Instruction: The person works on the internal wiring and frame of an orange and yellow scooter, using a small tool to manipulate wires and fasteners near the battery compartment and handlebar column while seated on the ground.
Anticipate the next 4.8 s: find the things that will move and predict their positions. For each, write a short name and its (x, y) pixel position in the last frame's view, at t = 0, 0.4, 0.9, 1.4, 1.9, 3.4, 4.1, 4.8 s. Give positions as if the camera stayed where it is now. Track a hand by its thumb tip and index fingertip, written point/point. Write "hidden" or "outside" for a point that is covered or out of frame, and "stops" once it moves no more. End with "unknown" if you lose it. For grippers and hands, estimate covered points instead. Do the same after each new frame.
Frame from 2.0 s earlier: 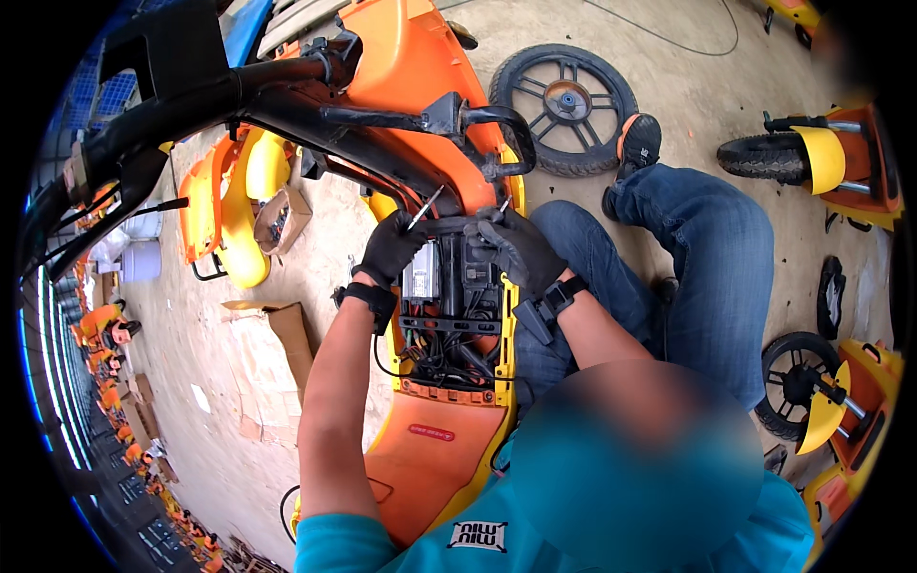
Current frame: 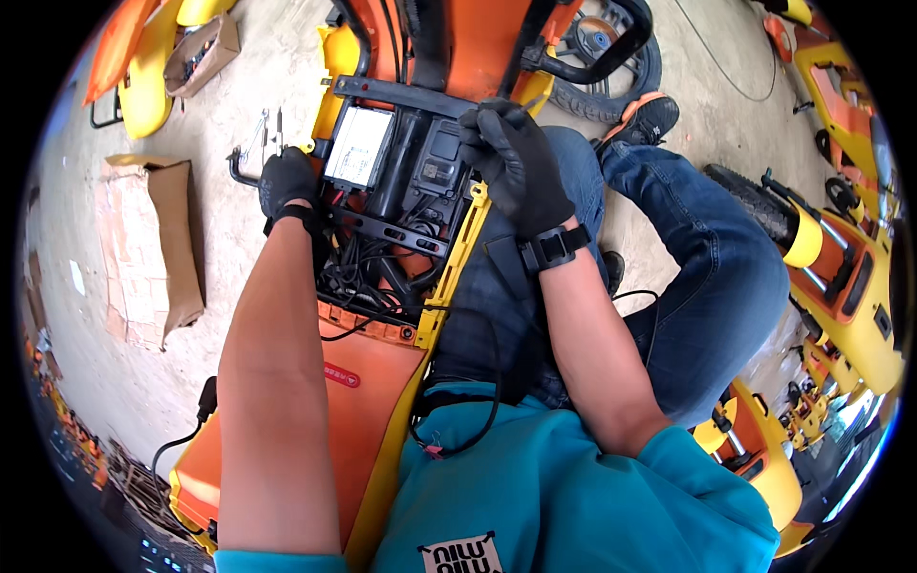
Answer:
black-handled screwdriver: hidden hidden (489, 130) (491, 135) (481, 136) (489, 133) (479, 116) (460, 73)
right hand: (491, 115)/(481, 105) (507, 114)/(488, 102) (509, 112)/(489, 117) (507, 107)/(489, 112) (496, 109)/(481, 121) (504, 106)/(483, 98) (499, 92)/(470, 93) (474, 63)/(468, 49)

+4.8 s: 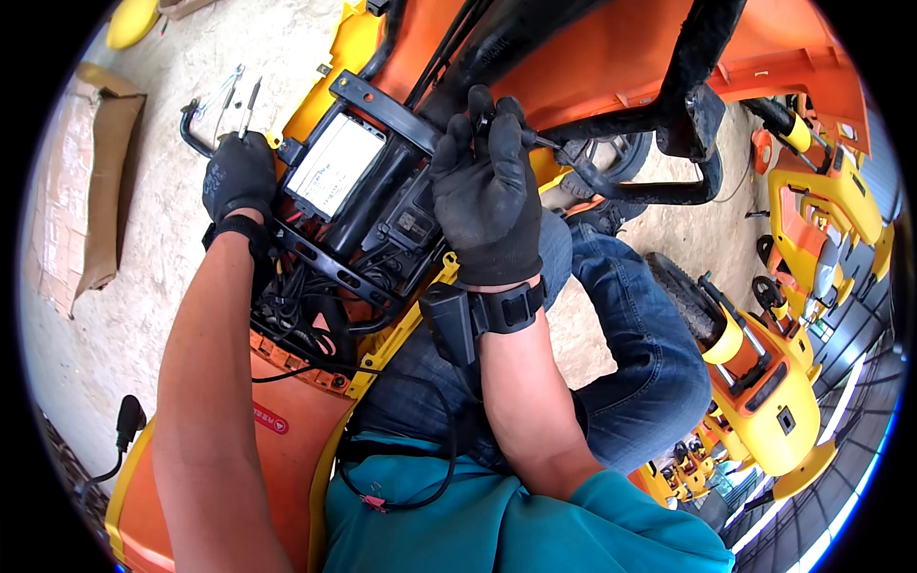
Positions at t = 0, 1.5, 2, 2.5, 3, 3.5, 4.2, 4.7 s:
silver metal screwdriver: (249, 110) (243, 124) (252, 110) (262, 111) (265, 113) (264, 116) (255, 126) (251, 129)
black-handled screwdriver: (490, 129) (506, 132) (489, 148) (462, 183) (463, 181) (455, 183) (444, 175) (441, 171)
right hand: (512, 127)/(511, 106) (510, 130)/(507, 107) (499, 147)/(487, 126) (477, 163)/(453, 155) (465, 172)/(451, 156) (447, 189)/(439, 161) (435, 185)/(422, 158) (432, 181)/(418, 159)

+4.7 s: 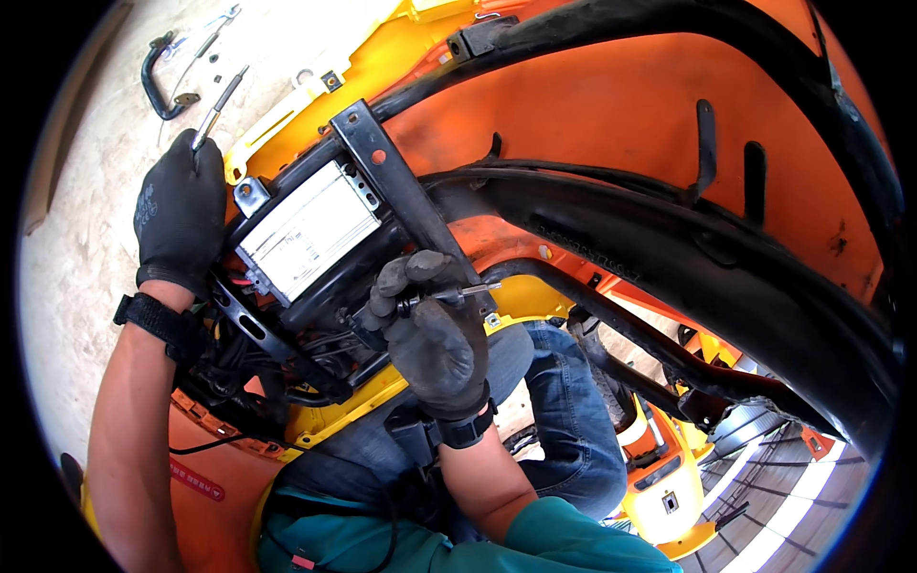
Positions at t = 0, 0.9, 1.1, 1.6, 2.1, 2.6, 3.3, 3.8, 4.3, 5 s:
silver metal screwdriver: (215, 112) (222, 109) (219, 109) (220, 107) (219, 106) (220, 106) (237, 96) (227, 87) (231, 91) (238, 98)
black-handled screwdriver: (444, 295) (443, 294) (442, 294) (444, 293) (443, 293) (445, 292) (432, 292) (498, 336) (704, 424) (685, 338)
left hand: (208, 142)/(204, 151) (211, 141)/(209, 156) (209, 141)/(206, 156) (210, 139)/(205, 156) (210, 141)/(203, 156) (211, 140)/(206, 151) (222, 130)/(214, 139) (225, 118)/(215, 125) (214, 124)/(205, 119) (254, 133)/(236, 137)
right hand: (430, 306)/(419, 265) (433, 306)/(419, 268) (427, 309)/(418, 261) (426, 306)/(419, 260) (431, 302)/(419, 266) (428, 302)/(419, 259) (433, 294)/(425, 253) (475, 341)/(450, 324) (693, 428)/(701, 398) (662, 365)/(670, 325)

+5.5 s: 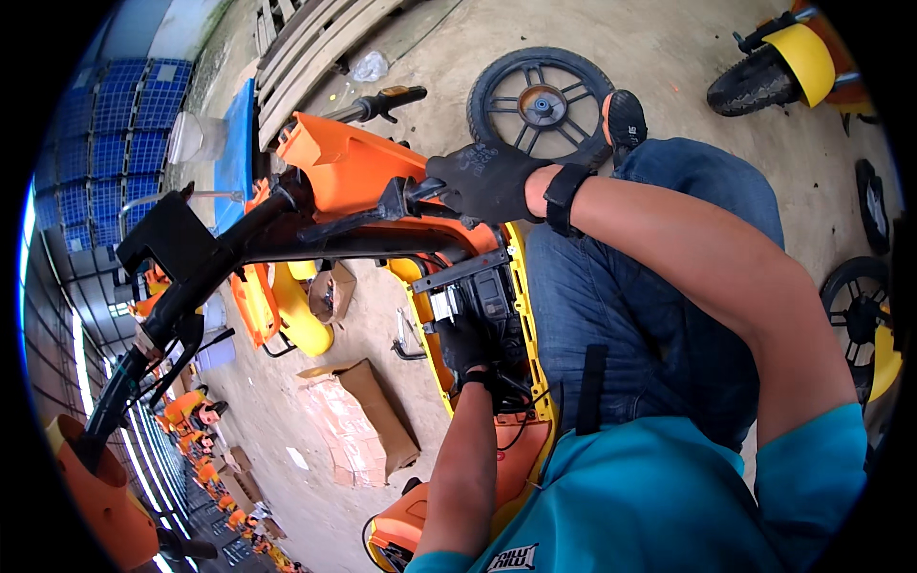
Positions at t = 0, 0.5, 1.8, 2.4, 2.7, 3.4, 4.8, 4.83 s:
silver metal screwdriver: (451, 304) (445, 306) (437, 300) stops
black-handled screwdriver: (437, 191) (455, 185) (468, 175) (474, 175) (473, 177) (477, 180) (496, 258) (499, 255)
left hand: (460, 312)/(454, 323) (456, 311)/(450, 319) (446, 305)/(444, 316) (448, 304)/(445, 314) (448, 304)/(445, 314) (448, 306)/(446, 316) (443, 296)/(444, 310) (443, 297)/(444, 311)
right hand: (449, 197)/(446, 186) (451, 193)/(452, 177) (461, 190)/(456, 172) (464, 189)/(466, 174) (464, 187)/(464, 173) (464, 192)/(469, 178) (492, 267)/(500, 268) (490, 261)/(496, 265)

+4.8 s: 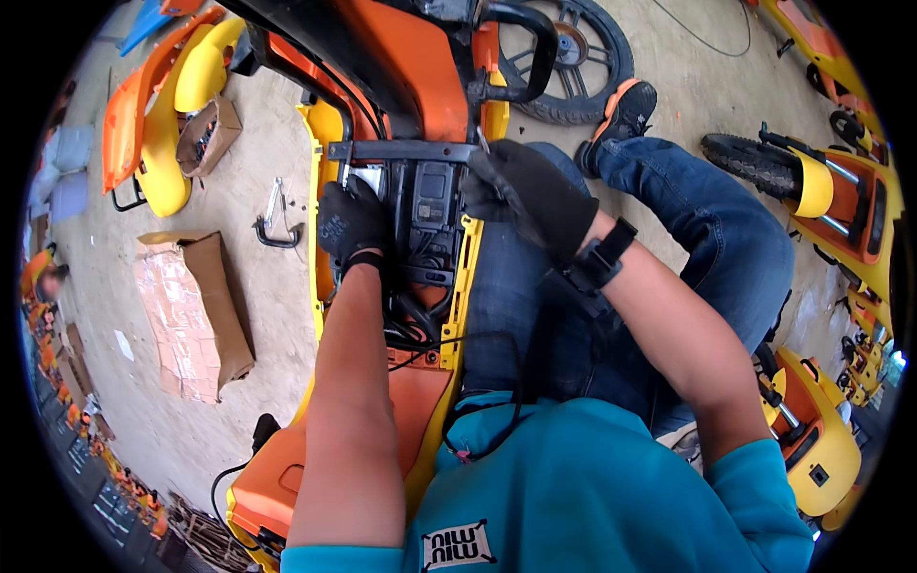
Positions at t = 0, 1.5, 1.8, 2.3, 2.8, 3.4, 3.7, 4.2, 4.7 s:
black-handled screwdriver: (486, 152) (461, 144) (461, 146) (472, 151) (472, 146) (456, 162) (449, 164) stops
right hand: (476, 153)/(470, 163) (462, 120)/(440, 135) (467, 123)/(443, 131) (481, 111)/(471, 114) (481, 106)/(460, 108) (448, 148)/(440, 147) (433, 161)/(428, 152) stops

